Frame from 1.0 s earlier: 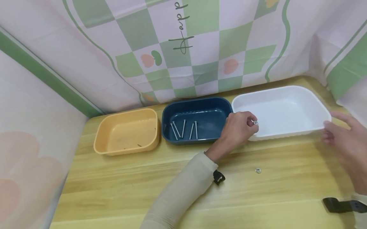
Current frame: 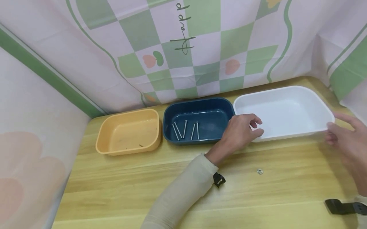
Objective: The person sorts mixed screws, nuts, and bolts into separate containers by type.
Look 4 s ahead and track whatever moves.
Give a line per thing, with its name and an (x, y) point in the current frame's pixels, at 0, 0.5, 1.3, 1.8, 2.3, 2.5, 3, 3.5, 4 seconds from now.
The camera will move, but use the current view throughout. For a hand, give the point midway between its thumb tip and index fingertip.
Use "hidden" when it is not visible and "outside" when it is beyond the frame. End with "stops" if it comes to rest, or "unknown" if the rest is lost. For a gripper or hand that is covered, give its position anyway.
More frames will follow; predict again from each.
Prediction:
left hand: (269, 127) (274, 130) (276, 145) (274, 149) (273, 151) (273, 153) (271, 155) (269, 161) (265, 161)

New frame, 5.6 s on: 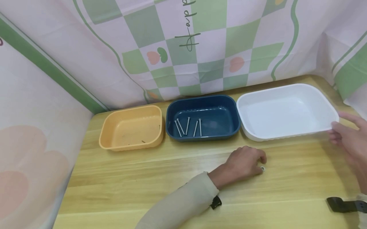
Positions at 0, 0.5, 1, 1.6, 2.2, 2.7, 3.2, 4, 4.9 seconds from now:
small silver hex nut: (263, 169) (263, 168) (262, 167) (262, 164) (264, 162) (267, 158) (268, 151) (270, 143) (268, 131)
left hand: (270, 167) (268, 169) (263, 167) (264, 165) (266, 164) (269, 161) (273, 153) (276, 144) (275, 131)

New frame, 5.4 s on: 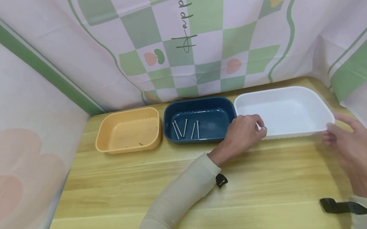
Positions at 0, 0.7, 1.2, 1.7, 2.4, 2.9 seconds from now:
small silver hex nut: (264, 128) (264, 122) (264, 119) (259, 123) (252, 128) (252, 128)
left hand: (270, 129) (270, 122) (271, 120) (269, 117) (262, 119) unknown

